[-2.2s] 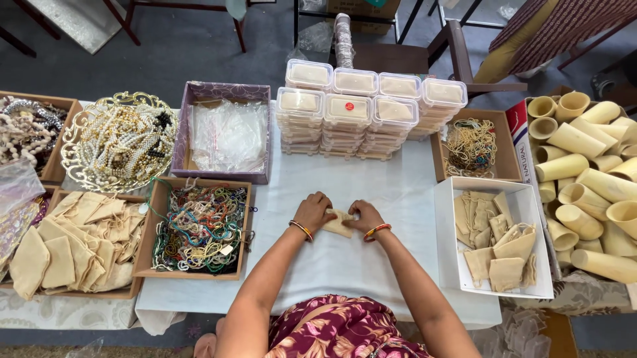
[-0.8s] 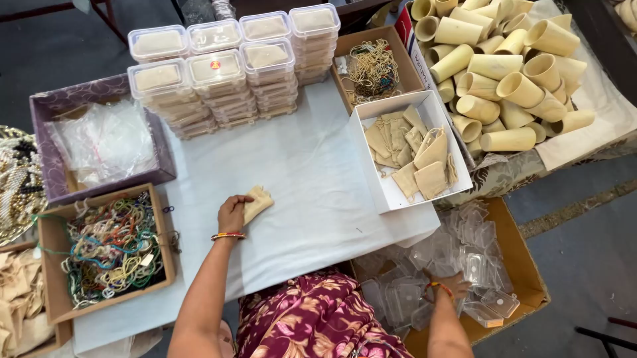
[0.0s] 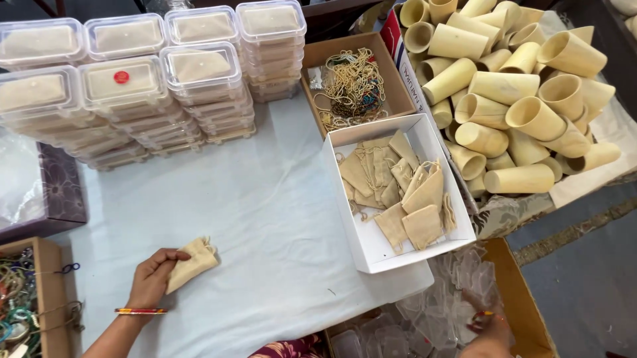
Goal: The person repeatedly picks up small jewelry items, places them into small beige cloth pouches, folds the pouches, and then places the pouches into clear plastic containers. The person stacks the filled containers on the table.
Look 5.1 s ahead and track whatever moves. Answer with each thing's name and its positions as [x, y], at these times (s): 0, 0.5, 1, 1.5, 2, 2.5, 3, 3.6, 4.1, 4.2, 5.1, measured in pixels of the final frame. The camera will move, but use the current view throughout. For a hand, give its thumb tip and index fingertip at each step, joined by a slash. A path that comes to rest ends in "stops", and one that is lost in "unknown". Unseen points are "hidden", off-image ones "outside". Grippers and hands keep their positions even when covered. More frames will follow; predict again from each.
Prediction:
beige cloth pouch: [193, 263] [187, 262] [165, 271] [159, 270] [181, 284] [196, 272] [183, 299] [193, 285] [188, 282] [188, 288] [204, 229]
clear plastic container with red sticker: hidden hidden [396, 300] [244, 293] [198, 282] [198, 282] [184, 280] [197, 264] [191, 281] [190, 287] [204, 229]
left hand: [173, 260]/[187, 258] [165, 260]/[178, 256] [148, 267]/[161, 261] [143, 269]/[157, 262] [162, 280]/[165, 274] [193, 294]/[194, 292] [168, 308]/[165, 288] [200, 304]/[189, 298] [192, 310]/[194, 304] [186, 310]/[189, 293] [189, 282]/[172, 249]
right hand: [438, 308]/[466, 289] [356, 319]/[354, 305] [403, 310]/[413, 312] [243, 291]/[258, 279] [184, 275]/[184, 235] [209, 267]/[205, 264] [198, 305]/[191, 303] [214, 256]/[224, 237] [206, 301]/[209, 284] [204, 314]/[203, 291] [233, 229]/[219, 217]

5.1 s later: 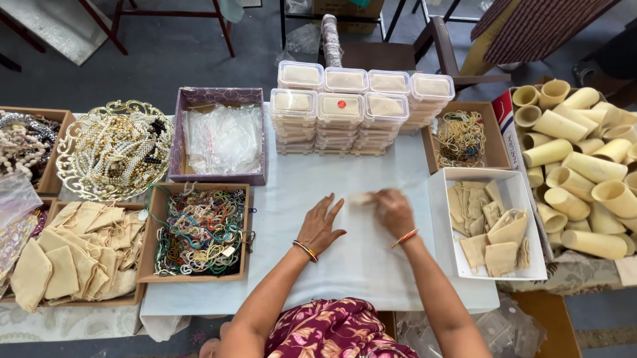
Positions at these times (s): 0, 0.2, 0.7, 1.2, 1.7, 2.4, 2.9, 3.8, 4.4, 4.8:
beige cloth pouch: [362, 199] [396, 170] [394, 146] stops
clear plastic container with red sticker: [362, 199] [397, 169] [395, 145] stops
red bead strand: hidden hidden hidden hidden [213, 212] [312, 203] [331, 216] [337, 212] [336, 207] [329, 210]
left hand: [343, 231]/[344, 205] [326, 243]/[324, 209] [321, 241]/[320, 210] [230, 156]/[213, 147] [217, 213]/[212, 210] [306, 200]/[312, 203] [327, 208]/[332, 206] [322, 202]/[336, 206] [335, 207]/[337, 206] [330, 216]/[332, 210]
right hand: [378, 205]/[373, 194] [405, 174]/[404, 169] [398, 151]/[396, 147] [357, 228]/[359, 213] [356, 229]/[357, 214] [307, 219]/[305, 196] [327, 229]/[328, 225] [341, 214]/[344, 215] [336, 209]/[338, 205] [335, 209]/[333, 197]

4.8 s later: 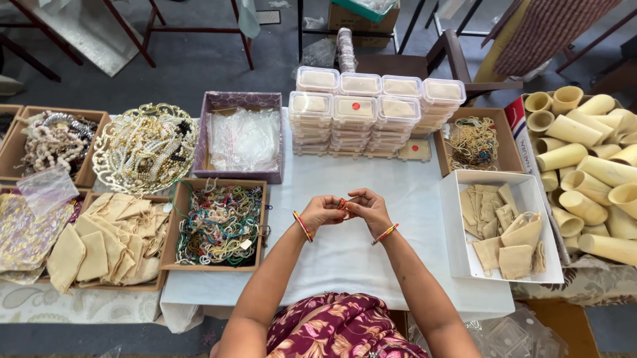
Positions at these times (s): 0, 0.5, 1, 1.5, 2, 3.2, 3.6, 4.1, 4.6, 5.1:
red bead strand: [343, 206] [335, 204] [333, 190] [366, 193] [360, 202] [358, 229] [355, 206] stops
small clear plastic bag: hidden hidden hidden hidden [333, 167] [355, 217] [351, 210] [355, 207] stops
left hand: [344, 212]/[346, 206] [332, 205]/[335, 203] [319, 182]/[316, 180] [228, 139]/[228, 135] [316, 176]/[322, 167] [348, 208]/[347, 204] [351, 217]/[354, 208] [351, 211]/[358, 204] [354, 212]/[359, 202] [355, 210]/[362, 199]
right hand: [349, 205]/[347, 194] [337, 206]/[340, 192] [337, 190]/[343, 184] [365, 195]/[371, 189] [357, 202]/[364, 198] [358, 227]/[360, 224] [356, 210]/[353, 199] [362, 205]/[361, 201] [361, 208]/[355, 206] [358, 217]/[357, 207]

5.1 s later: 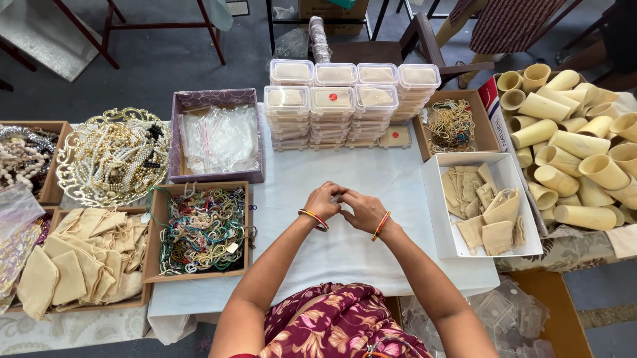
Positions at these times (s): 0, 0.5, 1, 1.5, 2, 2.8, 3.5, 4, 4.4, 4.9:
red bead strand: [343, 198] [346, 199] [337, 199] [342, 200] [341, 198] [309, 180] [358, 196] hidden hidden hidden
small clear plastic bag: [338, 199] [347, 194] [336, 200] [342, 199] [341, 199] [311, 181] [357, 192] [340, 199] [336, 199] [336, 206]
beige drawstring cloth pouch: [471, 232] [471, 232] [471, 232] [471, 232] [471, 232] [373, 162] [329, 181] [326, 180] [327, 184] [325, 185]
left hand: [340, 204]/[346, 191] [345, 203]/[345, 190] [327, 222]/[332, 207] [336, 199]/[330, 202] [338, 198]/[332, 191] [305, 178]/[303, 170] [332, 195]/[332, 189] [329, 191]/[329, 189] [323, 195]/[331, 186] [328, 201]/[338, 190]
right hand: [343, 211]/[341, 201] [351, 198]/[351, 188] [348, 219]/[345, 213] [347, 206]/[347, 206] [379, 186]/[385, 177] [374, 182]/[375, 173] [357, 187]/[353, 186] [341, 200]/[335, 197] [335, 199]/[334, 197] [337, 196]/[341, 194]

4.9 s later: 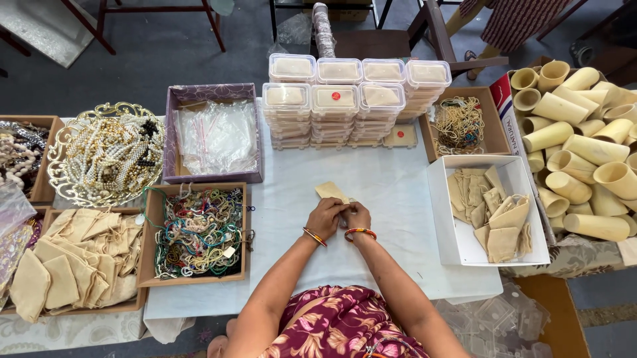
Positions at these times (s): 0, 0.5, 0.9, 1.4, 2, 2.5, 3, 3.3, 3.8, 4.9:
beige drawstring cloth pouch: [331, 195] [335, 194] [338, 195] [339, 196] [334, 197] [333, 198] [333, 200] [333, 203] [335, 209] [330, 218]
left hand: [335, 214]/[345, 205] [331, 212]/[329, 203] [327, 213]/[329, 203] [329, 214]/[330, 202] [326, 214]/[331, 203] [327, 212]/[327, 200] [310, 212]/[310, 209] [316, 212]/[315, 210] [337, 209]/[331, 204] [325, 209]/[318, 206]
right hand: [344, 207]/[348, 205] [343, 204]/[349, 203] [339, 207]/[354, 197] [340, 224]/[347, 204] [341, 209]/[350, 203] [338, 209]/[349, 202] [363, 215]/[365, 213] [350, 211]/[353, 208] [329, 230]/[330, 224] [331, 211]/[335, 204]

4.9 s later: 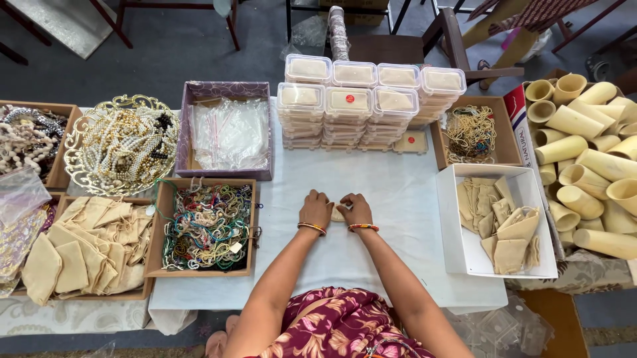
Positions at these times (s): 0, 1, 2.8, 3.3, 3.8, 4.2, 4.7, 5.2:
beige drawstring cloth pouch: [336, 212] [344, 245] [347, 243] [347, 241] [347, 243] [335, 241] [350, 214] [338, 226]
clear plastic container: hidden hidden hidden hidden [452, 345] [390, 243] [345, 231] [347, 216]
left hand: [332, 203]/[325, 201] [344, 243]/[344, 236] [341, 237]/[339, 235] [341, 235]/[340, 233] [341, 236]/[339, 233] [330, 236]/[329, 234] [340, 206]/[340, 203] [324, 222]/[329, 217]
right hand: [337, 206]/[342, 200] [386, 279]/[385, 273] unknown

